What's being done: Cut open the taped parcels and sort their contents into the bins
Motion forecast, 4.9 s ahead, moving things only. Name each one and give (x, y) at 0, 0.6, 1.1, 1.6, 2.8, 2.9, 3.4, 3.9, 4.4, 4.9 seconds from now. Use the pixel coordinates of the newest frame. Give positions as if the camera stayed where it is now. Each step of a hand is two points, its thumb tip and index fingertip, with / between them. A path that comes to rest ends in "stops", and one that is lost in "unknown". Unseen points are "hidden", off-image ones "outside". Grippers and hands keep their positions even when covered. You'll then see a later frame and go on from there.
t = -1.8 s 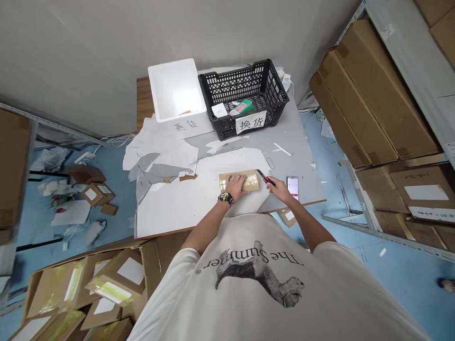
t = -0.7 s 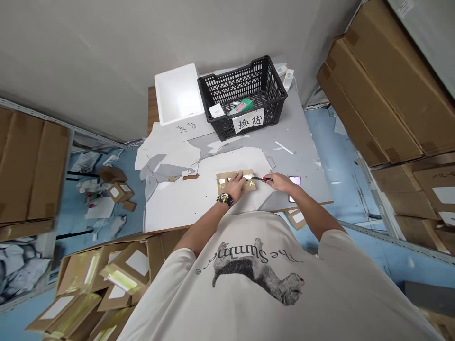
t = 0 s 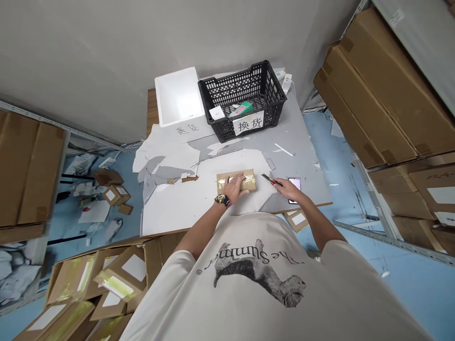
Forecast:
red and black utility knife: (273, 181) (262, 188) (262, 186) (262, 183) (228, 184) (219, 185) (204, 192) (212, 193) (212, 191) (205, 194)
left hand: (246, 190)/(247, 179) (246, 180)/(244, 170) (246, 178)/(245, 169) (247, 179)/(246, 170) (228, 183)/(230, 180) (217, 184)/(221, 183) (201, 194)/(207, 190) (211, 195)/(215, 190) (210, 193)/(213, 189) (201, 196)/(207, 193)
right hand: (273, 185)/(271, 186) (266, 191)/(261, 184) (265, 190)/(261, 183) (266, 186)/(260, 178) (230, 181)/(228, 179) (227, 185)/(224, 182) (229, 194)/(229, 183) (228, 190)/(228, 182) (230, 187)/(229, 185) (229, 183)/(228, 181)

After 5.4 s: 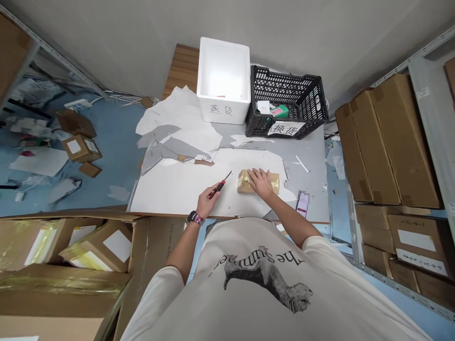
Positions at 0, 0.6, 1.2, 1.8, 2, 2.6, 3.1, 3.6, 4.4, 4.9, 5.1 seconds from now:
red and black utility knife: (219, 186) (233, 188) (234, 187) (235, 185) (231, 189) (233, 181) (224, 169) (218, 177) (226, 175) stops
left hand: (220, 192)/(220, 183) (228, 194)/(231, 185) (230, 195)/(232, 186) (231, 193)/(233, 183) (230, 195)/(231, 185) (231, 186)/(235, 177) (218, 176)/(220, 167) (217, 184)/(214, 178) (247, 181)/(252, 183) (246, 182)/(250, 186) (250, 186)/(255, 182)
right hand: (250, 181)/(247, 170) (249, 179)/(246, 171) (249, 177)/(246, 170) (251, 176)/(249, 169) (251, 177)/(248, 169) (252, 175)/(249, 168) (253, 174)/(250, 170) (272, 177)/(269, 175) (260, 193)/(259, 186) (264, 195)/(258, 194) (260, 199)/(256, 197)

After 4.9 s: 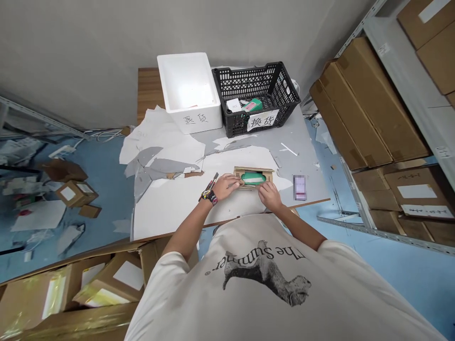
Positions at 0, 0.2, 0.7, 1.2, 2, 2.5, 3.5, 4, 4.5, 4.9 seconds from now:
left hand: (238, 182)/(243, 184) (243, 185)/(247, 179) (243, 193)/(244, 183) (241, 190)/(241, 175) (236, 195)/(242, 166) (237, 189)/(242, 164) (242, 181)/(247, 174) (248, 184)/(249, 176) (252, 179)/(251, 172) (244, 184)/(246, 174)
right hand: (259, 189)/(253, 189) (256, 194)/(252, 193) (258, 189)/(255, 181) (264, 184)/(267, 171) (261, 194)/(265, 168) (263, 190)/(263, 165) (269, 179)/(264, 172) (267, 183)/(261, 179) (267, 181)/(259, 177) (268, 182)/(264, 172)

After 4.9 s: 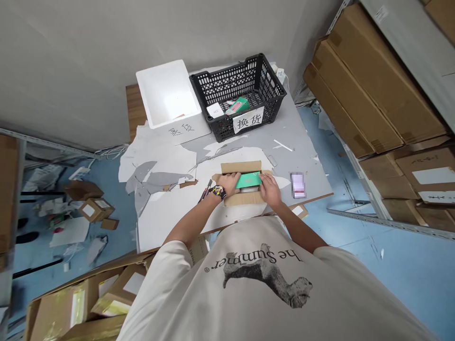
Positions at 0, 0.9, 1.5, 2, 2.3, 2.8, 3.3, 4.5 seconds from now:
small cardboard parcel: (242, 182) (236, 175) (235, 177) (237, 178) (237, 178) (236, 170) (231, 169) (200, 198)
green and white product box: (245, 181) (237, 165) (234, 160) (227, 160) (225, 161) (205, 173) (215, 191) (232, 196)
left hand: (238, 189)/(239, 178) (233, 177)/(228, 164) (234, 174)/(225, 163) (230, 172)/(220, 163) (229, 175)/(219, 165) (212, 183)/(203, 174) (222, 202)/(211, 191) (236, 202)/(229, 188)
right hand: (262, 184)/(256, 174) (256, 171)/(257, 173) (240, 176)/(237, 171) (238, 173)/(237, 170) (234, 177)/(236, 161) (243, 188)/(242, 178) (238, 180)/(235, 166) (241, 197)/(227, 191)

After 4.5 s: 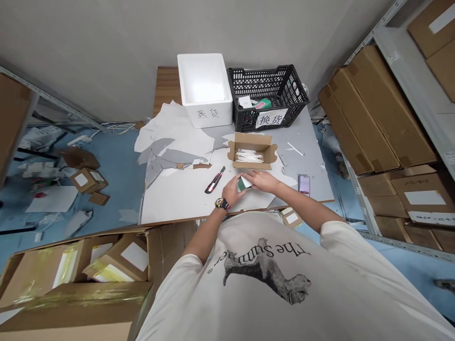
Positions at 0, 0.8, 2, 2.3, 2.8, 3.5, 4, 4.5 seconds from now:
pink bottle: hidden hidden (245, 182) (246, 180) (257, 162) (257, 154) (263, 159) (259, 161)
left hand: (246, 189)/(242, 175) (247, 188)/(247, 176) (244, 191)/(242, 182) (245, 189)/(242, 182) (246, 183)/(238, 168) (244, 173)/(235, 155) (242, 171)/(248, 167) (250, 184)/(238, 166)
right hand: (253, 186)/(241, 177) (249, 177)/(249, 174) (240, 184)/(242, 179) (245, 184)/(246, 179) (265, 157)/(273, 153) (283, 146)/(277, 130) (284, 147)/(282, 125) (291, 142)/(273, 132)

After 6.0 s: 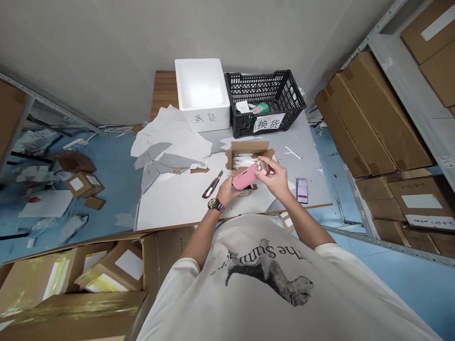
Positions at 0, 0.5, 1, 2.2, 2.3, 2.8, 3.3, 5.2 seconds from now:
green and white product box: (243, 189) (244, 186) (242, 188) (247, 186) (246, 185) (245, 184) (246, 186) (241, 75)
pink bottle: (247, 176) (251, 179) (247, 187) (248, 186) (248, 186) hidden hidden hidden
left hand: (248, 192)/(238, 182) (246, 194)/(237, 186) (243, 193)/(240, 188) (245, 194)/(242, 187) (246, 194)/(243, 183) (243, 193)/(244, 186) (244, 194)/(239, 183) (243, 86)/(235, 73)
right hand: (257, 172)/(258, 159) (253, 180)/(249, 166) (244, 191)/(242, 182) (252, 190)/(250, 194) (252, 190)/(250, 194) (259, 178)/(257, 175) (251, 186)/(252, 175) (240, 88)/(240, 71)

